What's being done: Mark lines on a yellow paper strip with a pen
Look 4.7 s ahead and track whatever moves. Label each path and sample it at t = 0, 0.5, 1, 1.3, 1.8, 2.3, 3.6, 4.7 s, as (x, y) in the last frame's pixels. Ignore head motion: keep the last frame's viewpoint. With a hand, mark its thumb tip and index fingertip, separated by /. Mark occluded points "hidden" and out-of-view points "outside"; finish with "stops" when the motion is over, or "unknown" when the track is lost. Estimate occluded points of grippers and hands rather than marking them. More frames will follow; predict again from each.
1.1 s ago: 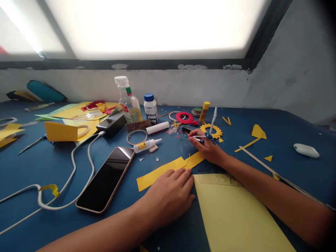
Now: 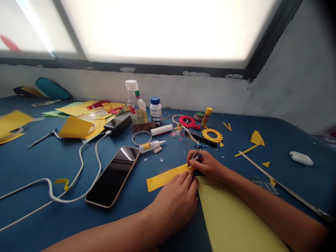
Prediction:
white and blue pen: (195, 155) (196, 154) (198, 149) (202, 124) (191, 138) stops
yellow paper strip: (168, 176) (168, 176) (168, 176) (163, 167) (183, 149) (196, 156) (180, 144) (176, 148)
yellow paper strip: (196, 163) (196, 163) (196, 163) (197, 159) (197, 157) (203, 161) (183, 144) (179, 148)
black utility knife: (205, 141) (205, 141) (205, 141) (205, 141) (194, 131) (209, 127) hidden (169, 147)
left hand: (199, 197)/(198, 180) (198, 198)/(198, 180) (195, 196)/(198, 180) (185, 171)/(192, 166) (183, 157)/(185, 151) (189, 163)/(193, 157) (182, 149)/(180, 145) (170, 159)/(171, 160)
right hand: (189, 162)/(190, 165) (190, 160)/(191, 163) (194, 150)/(192, 155) (201, 138)/(203, 139) (193, 139)/(192, 133) (210, 136)/(206, 129) unknown

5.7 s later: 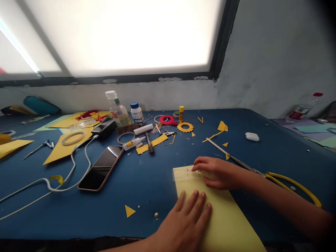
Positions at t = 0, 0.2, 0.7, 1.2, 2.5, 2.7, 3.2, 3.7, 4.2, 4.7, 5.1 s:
left hand: (215, 248)/(212, 207) (216, 239)/(212, 209) (210, 214)/(200, 185) (196, 191)/(198, 183) (204, 203)/(198, 183) (204, 205)/(198, 183) (204, 207)/(199, 184) (205, 207)/(199, 183) (204, 206)/(198, 184) (204, 208)/(199, 185) (203, 205)/(200, 182)

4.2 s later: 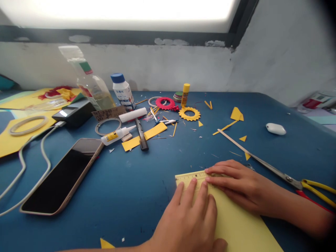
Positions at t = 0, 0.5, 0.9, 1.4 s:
left hand: (224, 235)/(212, 196) (224, 239)/(212, 197) (225, 237)/(215, 195) (237, 250)/(242, 206)

